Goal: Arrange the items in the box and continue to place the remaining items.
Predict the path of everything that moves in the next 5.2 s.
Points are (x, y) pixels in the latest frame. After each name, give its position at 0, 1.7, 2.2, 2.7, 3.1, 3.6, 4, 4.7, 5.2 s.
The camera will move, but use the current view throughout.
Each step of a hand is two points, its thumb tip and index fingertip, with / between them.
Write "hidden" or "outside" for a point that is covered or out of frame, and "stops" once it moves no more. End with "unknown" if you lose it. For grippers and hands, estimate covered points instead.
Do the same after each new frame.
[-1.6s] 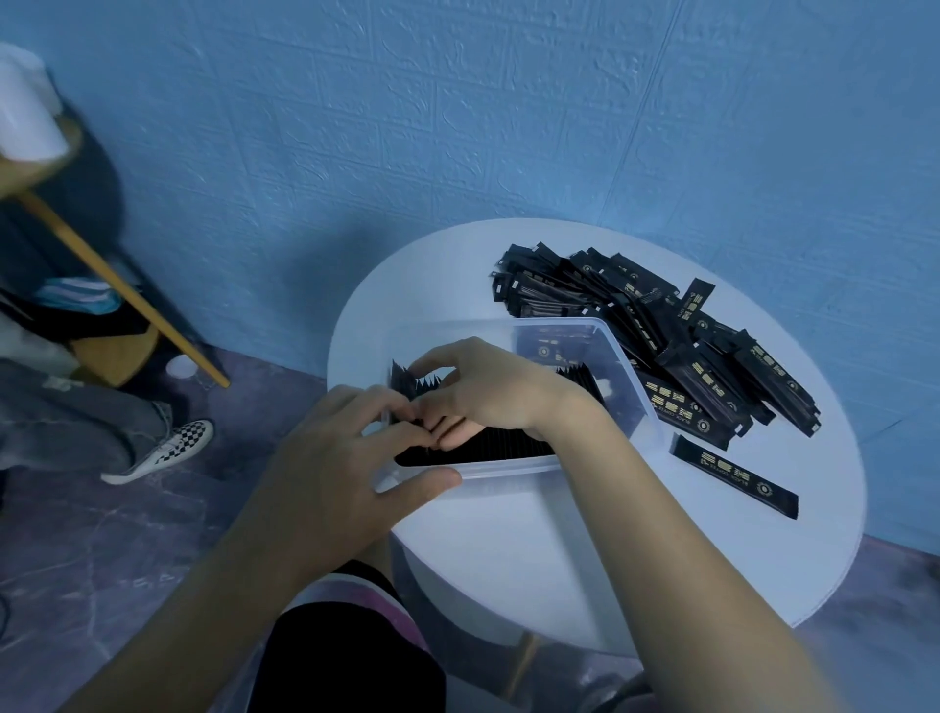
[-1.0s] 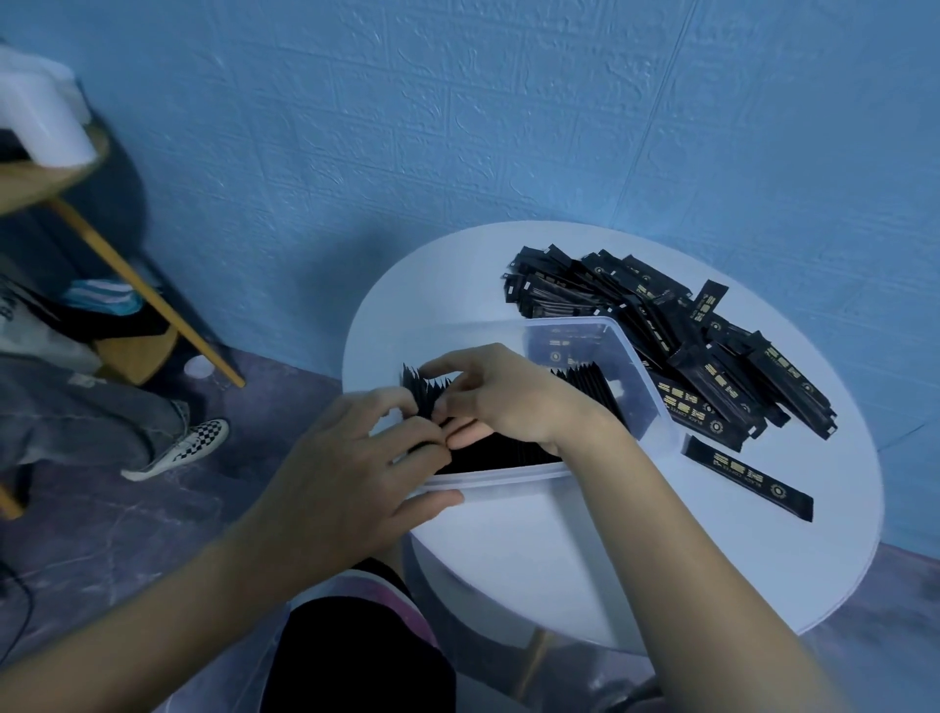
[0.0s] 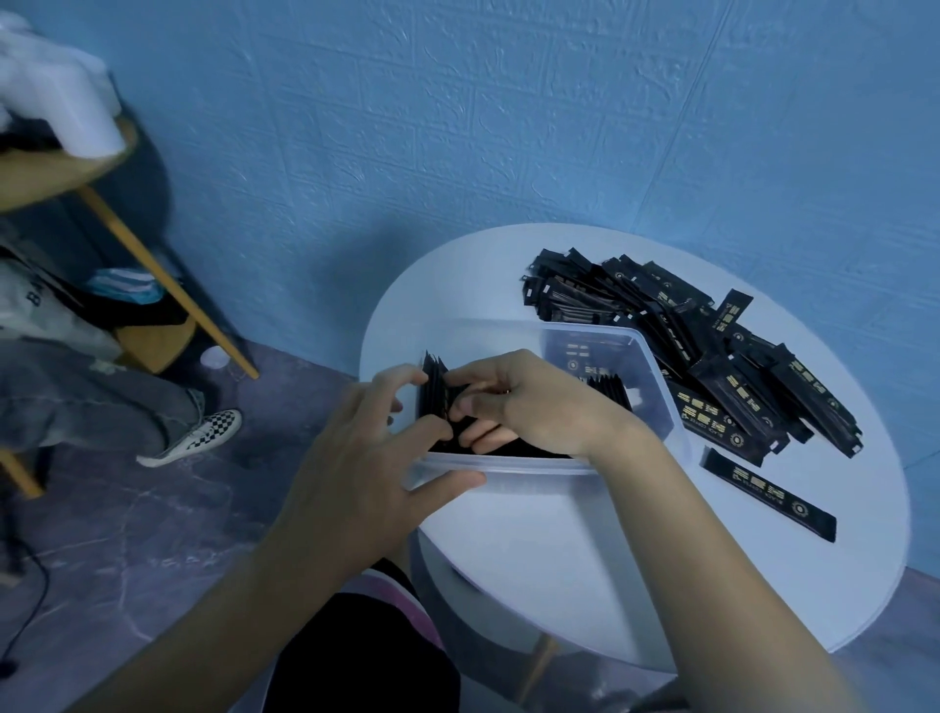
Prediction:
clear plastic box: (543, 397) (558, 401) (558, 401) (558, 401) (564, 409) (563, 416) (556, 415) (561, 412) (567, 413)
black sachet with gold print: (435, 391) (456, 395) (456, 395) (456, 395) hidden hidden hidden hidden hidden
black sachet with gold print: (768, 492) (756, 490) (726, 430) (725, 343) (473, 407) (465, 409) (456, 409) hidden hidden
left hand: (475, 468)/(441, 445) (477, 450)/(441, 433) (477, 449)/(441, 436) (488, 458)/(449, 444) (490, 469)/(468, 443) (478, 475)/(467, 439) (487, 488)/(486, 435) (494, 483)/(476, 438) (491, 492)/(477, 429)
right hand: (470, 402)/(447, 380) (735, 499)/(733, 474) (699, 431)/(710, 431) (695, 320)/(716, 330) (461, 406)/(484, 403) (456, 408)/(464, 378) (462, 417)/(453, 369) (509, 412)/(481, 389) (672, 357)/(649, 349)

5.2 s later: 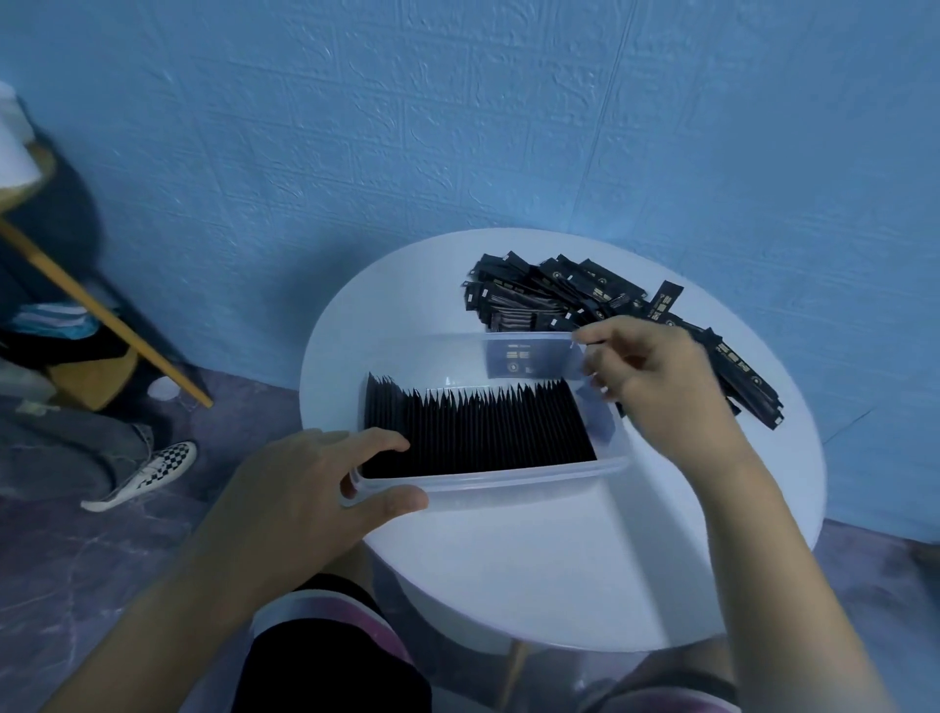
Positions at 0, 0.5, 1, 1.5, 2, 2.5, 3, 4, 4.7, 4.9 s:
black sachet with gold print: (668, 392) (666, 393) (673, 386) (437, 376) (408, 405) stops
left hand: (419, 497)/(415, 436) (404, 474)/(405, 427) (411, 469)/(408, 429) (424, 467)/(420, 432) (431, 484)/(416, 439) (427, 485)/(418, 421) (427, 484)/(420, 434) (431, 484)/(436, 423) (412, 463)/(412, 426) (413, 461)/(416, 427)
right hand: (596, 349)/(573, 343) (649, 421)/(661, 383) (655, 392)/(649, 377) (423, 393)/(456, 390) (409, 410)/(418, 398) (415, 404)/(417, 357) (416, 398)/(406, 367) (490, 380)/(465, 360) (643, 412)/(648, 413) (630, 398)/(635, 400)

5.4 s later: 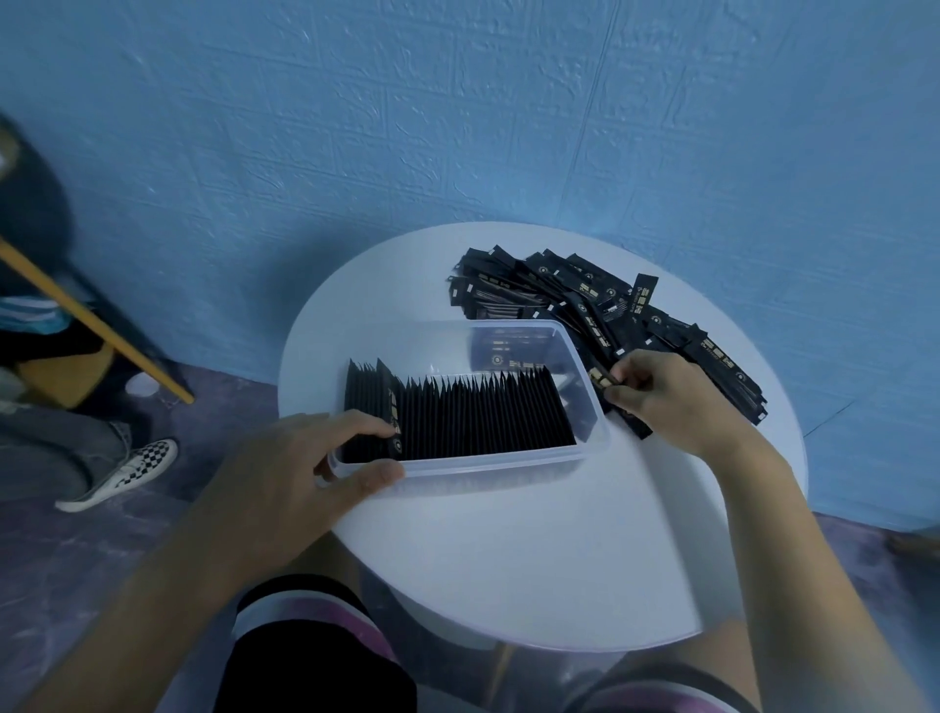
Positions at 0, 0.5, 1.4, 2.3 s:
black sachet with gold print: (613, 393) (466, 362) (405, 401) (411, 399)
left hand: (390, 466)/(395, 429) (394, 465)/(398, 435) (395, 466)/(410, 417) (412, 469)/(421, 411)
right hand: (606, 391)/(617, 390) (460, 358)/(484, 366) (403, 412)/(407, 365) (458, 402)/(432, 390)

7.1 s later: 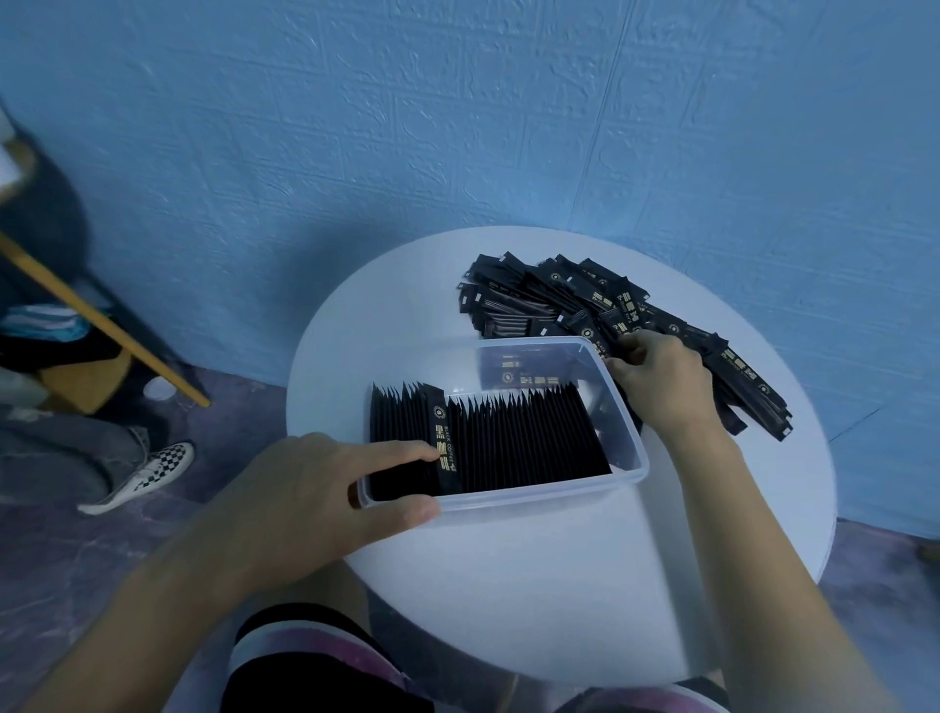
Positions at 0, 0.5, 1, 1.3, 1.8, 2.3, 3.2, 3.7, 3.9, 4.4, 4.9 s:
black sachet with gold print: (617, 347) (546, 381) (453, 426) (452, 430) (457, 430) (453, 420) hidden hidden hidden hidden hidden
black sachet with gold print: hidden hidden hidden hidden hidden hidden (609, 350) (610, 356) (611, 352) (508, 415) (473, 431)
left hand: (446, 507)/(462, 450) (443, 504)/(454, 458) (449, 531)/(465, 463) (416, 479)/(412, 450) (444, 465)/(443, 452) (485, 503)/(478, 451) (484, 500)/(462, 472) (484, 498)/(462, 473) (484, 500)/(462, 472) (485, 499)/(462, 471) (485, 498)/(461, 462)

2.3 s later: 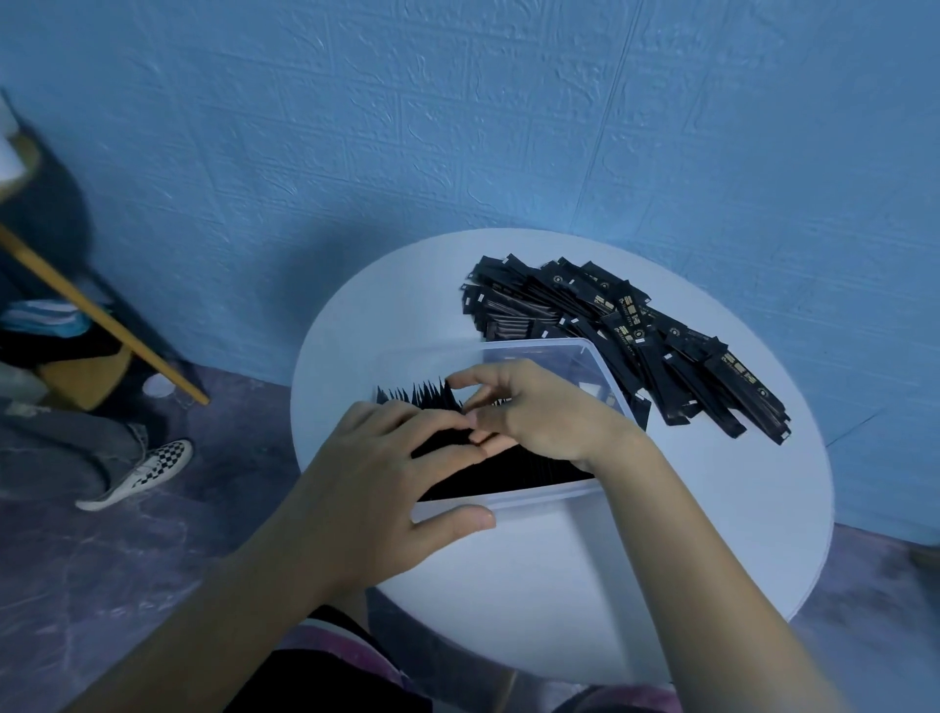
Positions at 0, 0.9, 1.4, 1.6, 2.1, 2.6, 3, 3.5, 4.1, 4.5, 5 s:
black sachet with gold print: hidden (611, 352) (612, 358) (613, 354) (513, 414) (477, 430) stops
black sachet with gold print: hidden hidden hidden hidden hidden hidden hidden hidden (647, 410) (649, 404) (655, 353)
left hand: (490, 500)/(482, 450) (489, 497)/(466, 470) (489, 496)/(466, 471) (489, 497)/(466, 470) (489, 497)/(466, 470) (490, 496)/(465, 460) (488, 494)/(472, 447) (489, 499)/(474, 468) stops
right hand: (473, 414)/(450, 383) (597, 368)/(607, 347) (593, 367)/(595, 350) (608, 351)/(602, 338) (526, 420)/(535, 427) (479, 423)/(487, 444) (478, 428)/(466, 425) (510, 418)/(488, 414) (614, 412)/(656, 430) (629, 413)/(629, 406) (650, 348)/(633, 332)

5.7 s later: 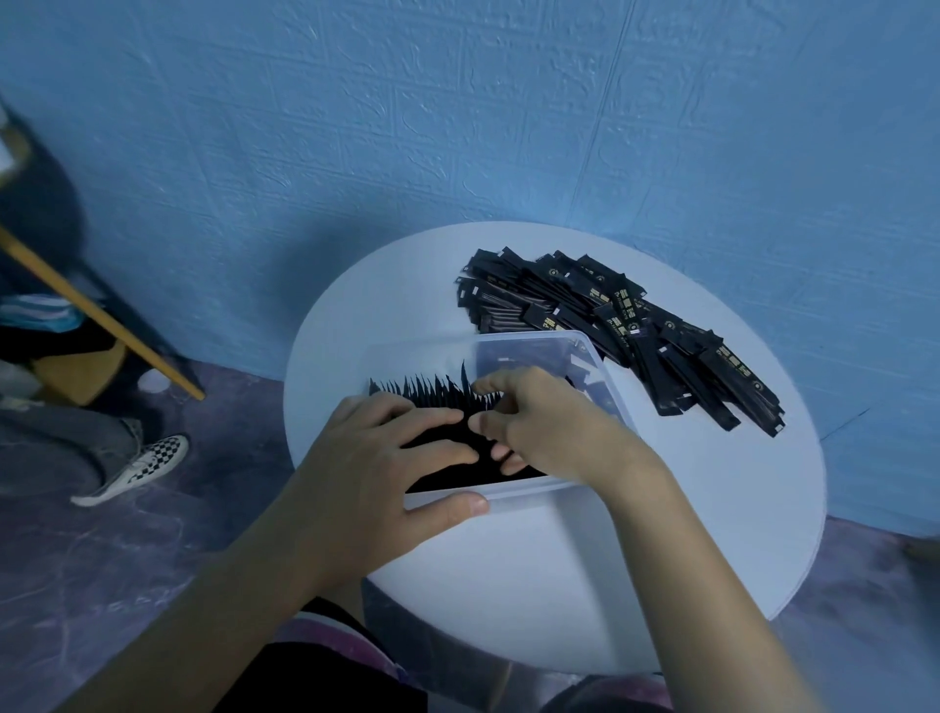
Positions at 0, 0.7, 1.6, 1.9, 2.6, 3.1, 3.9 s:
clear plastic box: (498, 416) (498, 416) (498, 416) (498, 416) (492, 416) (471, 406) (485, 409)
black sachet with gold print: hidden hidden hidden hidden (628, 430) (580, 359) (488, 406)
left hand: (482, 485)/(474, 455) (479, 489)/(477, 452) (482, 485)/(484, 445) (487, 489)/(476, 458) (478, 489)/(467, 460) (454, 477)/(451, 451) (477, 485)/(469, 455)
right hand: (470, 417)/(470, 382) (473, 417)/(457, 364) (488, 417)/(465, 383) (497, 411)/(473, 393) (628, 425)/(624, 414) (549, 361)/(566, 372) (477, 418)/(516, 426)

